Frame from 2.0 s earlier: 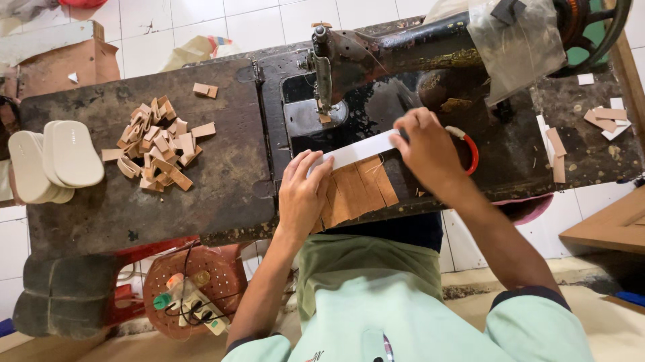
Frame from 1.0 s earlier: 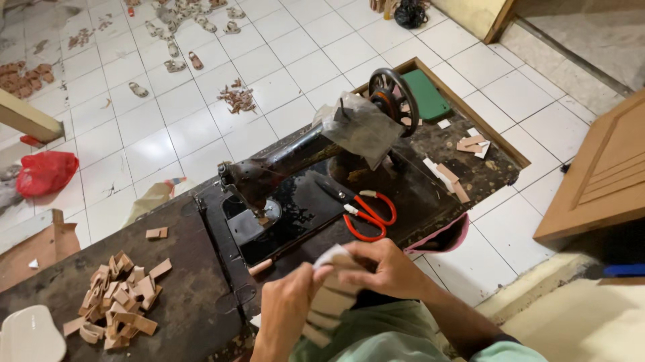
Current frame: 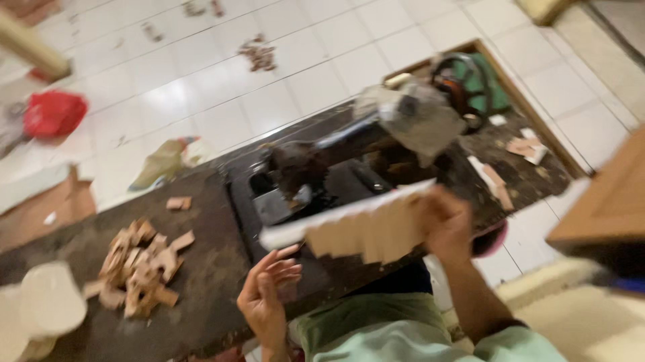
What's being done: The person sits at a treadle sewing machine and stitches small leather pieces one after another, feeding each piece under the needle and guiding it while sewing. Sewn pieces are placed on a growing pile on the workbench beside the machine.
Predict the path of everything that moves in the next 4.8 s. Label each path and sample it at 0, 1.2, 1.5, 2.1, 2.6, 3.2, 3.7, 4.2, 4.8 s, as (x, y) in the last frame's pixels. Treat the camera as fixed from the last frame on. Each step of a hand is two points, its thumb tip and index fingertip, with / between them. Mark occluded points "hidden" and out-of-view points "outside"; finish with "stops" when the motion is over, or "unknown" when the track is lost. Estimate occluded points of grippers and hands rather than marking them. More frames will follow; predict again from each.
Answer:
sheet of tan leather strips with white tape: (363, 227) (490, 141) stops
left hand: (266, 269)/(276, 254) (294, 223)/(286, 213) (289, 198)/(267, 166) (297, 212)/(294, 204) (294, 204)/(284, 196) stops
right hand: (427, 204)/(421, 201) (384, 197)/(378, 179) (305, 170)/(297, 147) (302, 169)/(288, 124) (305, 163)/(312, 164) (307, 167)/(301, 156) (300, 169)/(290, 148) stops

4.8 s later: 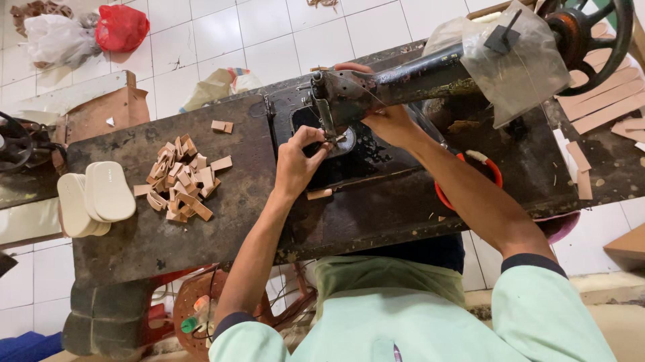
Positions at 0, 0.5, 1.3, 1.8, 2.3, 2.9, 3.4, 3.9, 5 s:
small folded tan leather piece: (222, 127) (222, 127) (222, 127) (231, 127) (333, 154) (333, 149) stops
left hand: (328, 145)/(319, 138) (329, 147)/(316, 132) (332, 145)/(320, 121) (225, 128)/(229, 117) (341, 172)/(340, 151) (340, 163)/(336, 153) (330, 159)/(325, 144) (331, 153)/(324, 130) (331, 151)/(327, 132)
right hand: (344, 112)/(340, 90) (353, 118)/(345, 109) (582, 18)/(593, 7) (435, 150)/(439, 143) (364, 157)/(363, 143) (347, 113)/(342, 67) (347, 115)/(342, 102) stops

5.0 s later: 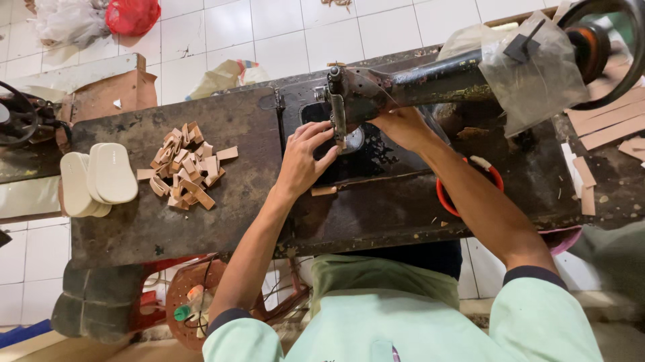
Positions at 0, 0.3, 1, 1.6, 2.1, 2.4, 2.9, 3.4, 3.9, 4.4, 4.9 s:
small folded tan leather piece: (340, 143) (340, 141) (345, 140) (347, 138) (347, 134) (319, 119) (314, 128) (327, 125) (331, 127) (324, 130) (324, 130)
small folded tan leather piece: (227, 153) (227, 153) (227, 153) (227, 153) (227, 153) (227, 153) (227, 153) (227, 153) (227, 153) (235, 154) (342, 155)
left hand: (336, 150)/(333, 130) (338, 154)/(330, 133) (333, 161)/(337, 147) (334, 166)/(338, 147) (336, 161)/(337, 146) (333, 155)/(330, 142) (334, 149)/(326, 143) (334, 149)/(326, 134) (333, 144)/(325, 126) (235, 155)/(237, 137) (346, 162)/(343, 151)
right hand: (357, 111)/(351, 99) (358, 116)/(357, 69) (355, 113)/(352, 65) (382, 143)/(378, 131) unknown

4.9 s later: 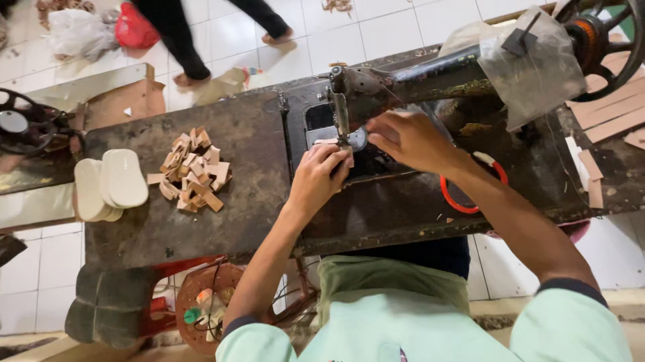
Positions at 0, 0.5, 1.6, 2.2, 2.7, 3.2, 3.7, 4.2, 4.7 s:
small folded tan leather piece: (346, 154) (345, 151) (344, 147) (341, 143) (342, 142) (341, 141) (349, 140) (349, 138) (334, 140)
left hand: (351, 162)/(347, 152) (349, 162)/(342, 151) (342, 155)/(338, 148) (343, 150)/(337, 145) (340, 151)/(338, 140) (342, 153)/(336, 143) (340, 159)/(341, 146) (341, 156)/(339, 146) (336, 150)/(330, 132)
right hand: (368, 138)/(371, 124) (358, 113)/(353, 78) (359, 119)/(376, 135) (360, 119)/(365, 132) (358, 119)/(364, 129) (358, 118)/(359, 83) (357, 119)/(358, 79) (360, 119)/(357, 121) (361, 120)/(356, 117)

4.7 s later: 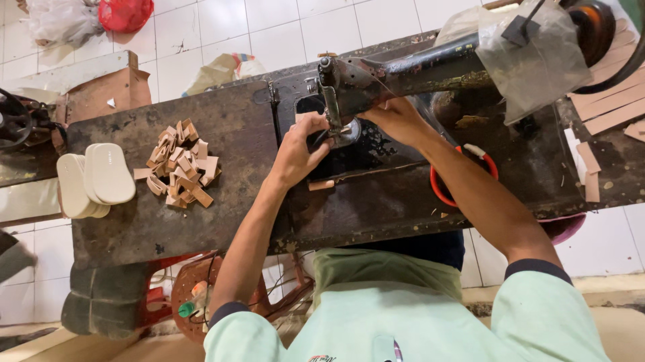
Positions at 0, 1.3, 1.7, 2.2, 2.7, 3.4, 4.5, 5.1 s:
small folded tan leather piece: (328, 133) (322, 144) (325, 141) (322, 133) (315, 113) stops
small folded tan leather piece: hidden hidden hidden hidden (209, 151) (341, 146) (336, 143) (335, 137)
left hand: (330, 142)/(323, 124) (329, 149)/(323, 130) (334, 140)/(322, 131) (328, 141)/(318, 123) (225, 158)/(207, 150) (343, 151)/(338, 141) (334, 149)/(325, 135) (336, 144)/(324, 132)
right hand: (355, 111)/(350, 108) (353, 104)/(352, 102) (394, 142)/(388, 123) (610, 28)/(626, 21) unknown

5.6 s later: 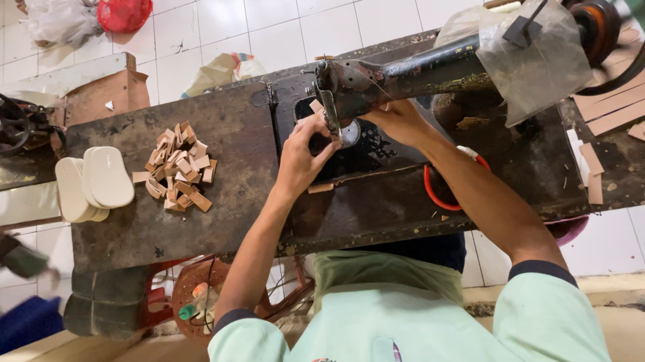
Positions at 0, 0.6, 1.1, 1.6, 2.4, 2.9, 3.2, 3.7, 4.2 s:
small folded tan leather piece: (335, 136) (342, 135) (343, 135) (340, 130) (337, 131) (334, 140) (334, 139) (329, 132) (333, 117)
left hand: (335, 144)/(325, 126) (339, 151)/(337, 139) (341, 151)/(337, 141) (336, 147)/(332, 141) (328, 138)/(325, 127) (330, 143)/(319, 135) (332, 138)/(320, 128) (331, 135)/(322, 117) (237, 164)/(223, 158)
right hand: (351, 110)/(348, 82) (351, 111)/(352, 54) (445, 135)/(440, 121) (615, 1)/outside (348, 95)/(346, 47) (352, 92)/(342, 57) (386, 135)/(378, 128) (592, 36)/(598, 23) unknown

